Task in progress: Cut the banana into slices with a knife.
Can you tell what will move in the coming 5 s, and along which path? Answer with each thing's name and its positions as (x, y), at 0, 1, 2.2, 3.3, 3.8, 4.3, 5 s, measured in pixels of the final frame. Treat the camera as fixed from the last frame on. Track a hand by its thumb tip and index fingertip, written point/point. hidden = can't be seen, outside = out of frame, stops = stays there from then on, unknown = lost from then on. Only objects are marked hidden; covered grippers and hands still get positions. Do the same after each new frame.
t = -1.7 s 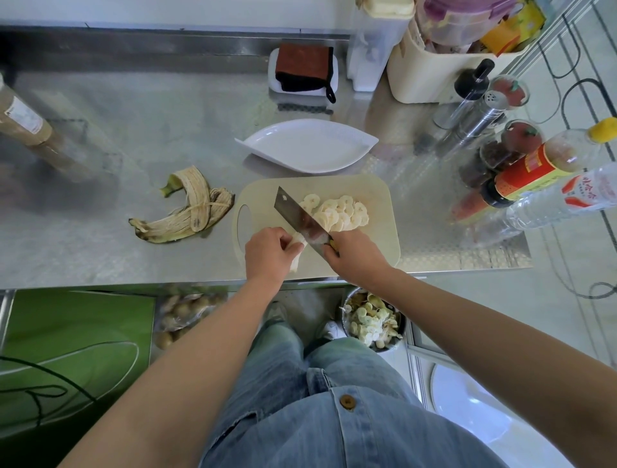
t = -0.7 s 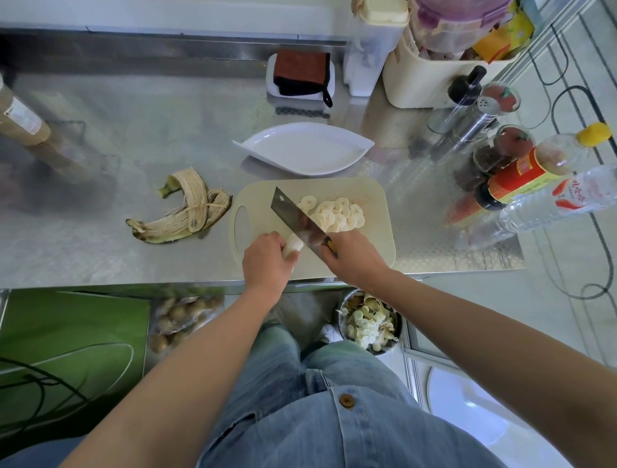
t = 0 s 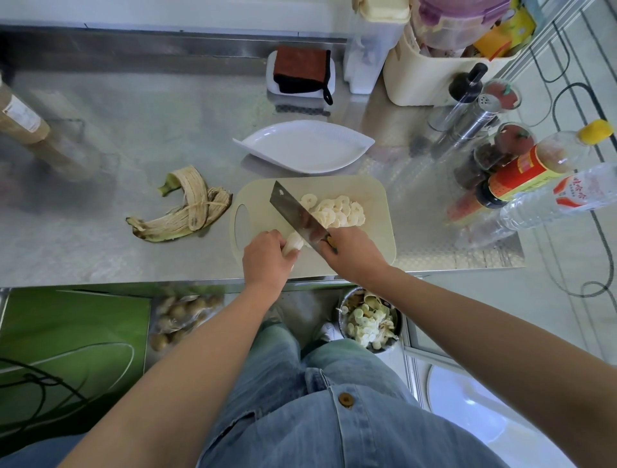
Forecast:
right hand: (322, 238)/(333, 255) (323, 241)/(335, 255) (314, 240)/(331, 257) (320, 238)/(332, 251) (319, 238)/(333, 252) (318, 237)/(333, 250) (313, 243)/(318, 259)

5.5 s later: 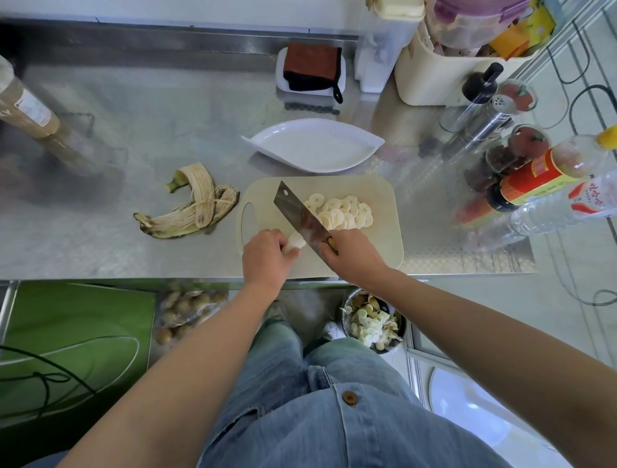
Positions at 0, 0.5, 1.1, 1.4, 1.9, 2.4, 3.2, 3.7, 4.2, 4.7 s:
steel kitchen knife: (303, 216) (298, 223) (301, 218) (301, 225) (333, 207) (329, 213) (316, 205) (318, 212) (312, 210) (316, 205)
peeled banana piece: (295, 242) (293, 242) (294, 243) (293, 243) (303, 237) (296, 243) (306, 232) stops
pile of banana slices: (340, 212) (340, 212) (340, 212) (340, 212) (362, 202) (358, 205) (353, 207) stops
left hand: (299, 246)/(287, 245) (298, 246)/(288, 247) (300, 246)/(289, 247) (299, 245)/(288, 246) (307, 239)/(295, 237) (300, 245)/(286, 240) (310, 235)/(296, 229) (307, 234)/(299, 236) stops
right hand: (321, 239)/(337, 257) (314, 247)/(324, 256) (321, 240)/(337, 255) (322, 248)/(335, 262) (351, 228)/(359, 242) (349, 237)/(359, 249) (337, 231)/(349, 245) (337, 235)/(346, 246) (330, 234)/(342, 250) (336, 229)/(350, 245)

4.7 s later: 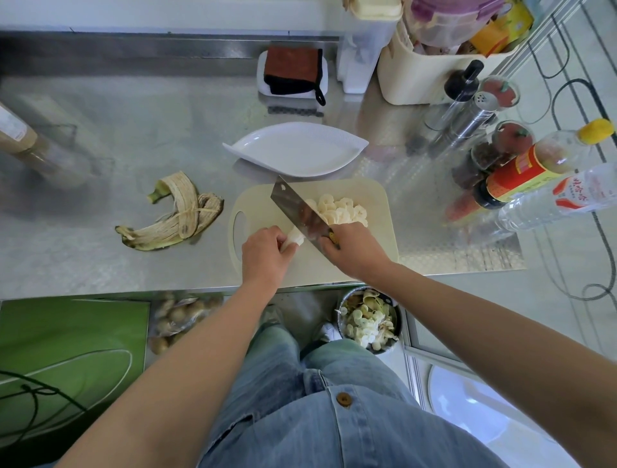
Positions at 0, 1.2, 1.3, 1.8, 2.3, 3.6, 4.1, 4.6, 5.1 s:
steel kitchen knife: (300, 211) (295, 214) (296, 214) (293, 222) (295, 214) (295, 219) (288, 218) (291, 223) (292, 216)
right hand: (320, 235)/(336, 250) (316, 237)/(332, 251) (318, 238)/(331, 251) (309, 243)/(322, 259) (315, 239)/(332, 254) (312, 241)/(321, 254) (306, 241)/(314, 250) (310, 246)/(324, 261) (311, 239)/(329, 252)

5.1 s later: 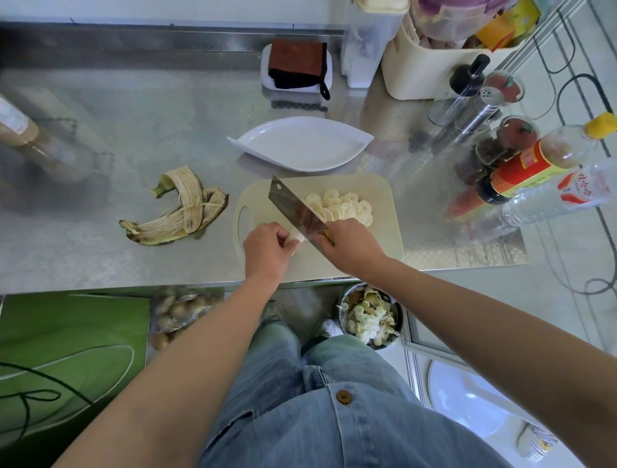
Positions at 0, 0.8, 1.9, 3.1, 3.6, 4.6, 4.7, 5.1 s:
right hand: (317, 233)/(335, 247) (317, 232)/(333, 248) (317, 236)/(326, 254) (315, 232)/(331, 246) (310, 240)/(323, 253) (315, 235)/(333, 250) (314, 236)/(326, 251) (307, 242)/(314, 250)

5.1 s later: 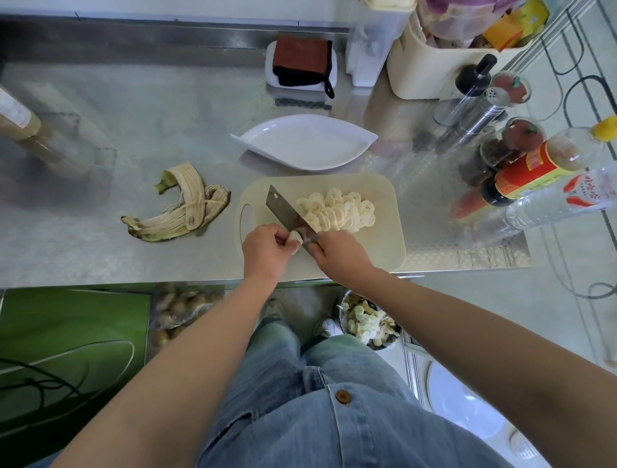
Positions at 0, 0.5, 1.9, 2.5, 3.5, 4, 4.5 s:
right hand: (309, 241)/(316, 249) (312, 234)/(332, 248) (313, 234)/(332, 249) (318, 248)/(333, 262) (313, 240)/(324, 254) (312, 238)/(325, 253) (314, 239)/(333, 253)

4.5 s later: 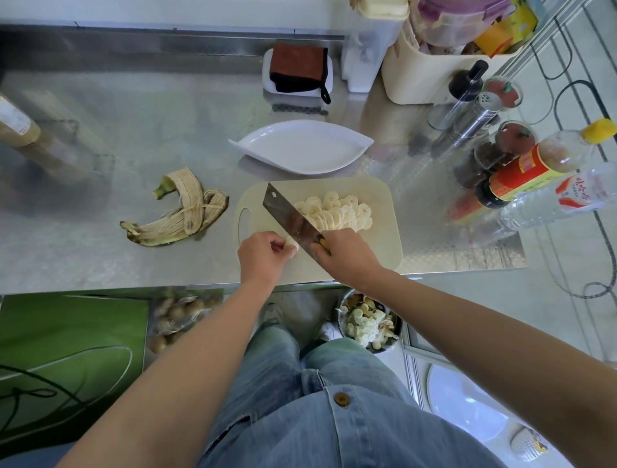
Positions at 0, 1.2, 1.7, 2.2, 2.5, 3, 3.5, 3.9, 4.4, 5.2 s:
steel kitchen knife: (292, 217) (290, 218) (288, 223) (288, 216) (288, 222) (287, 229) (290, 221) (291, 231) (290, 218) (287, 231)
right hand: (311, 242)/(331, 256) (305, 240)/(325, 256) (305, 247)/(318, 259) (306, 240)/(325, 255) (310, 244)/(324, 256) (307, 250)/(319, 262) (311, 244)/(326, 255) (311, 254)/(325, 267) (307, 242)/(328, 257) (307, 253)/(320, 264)

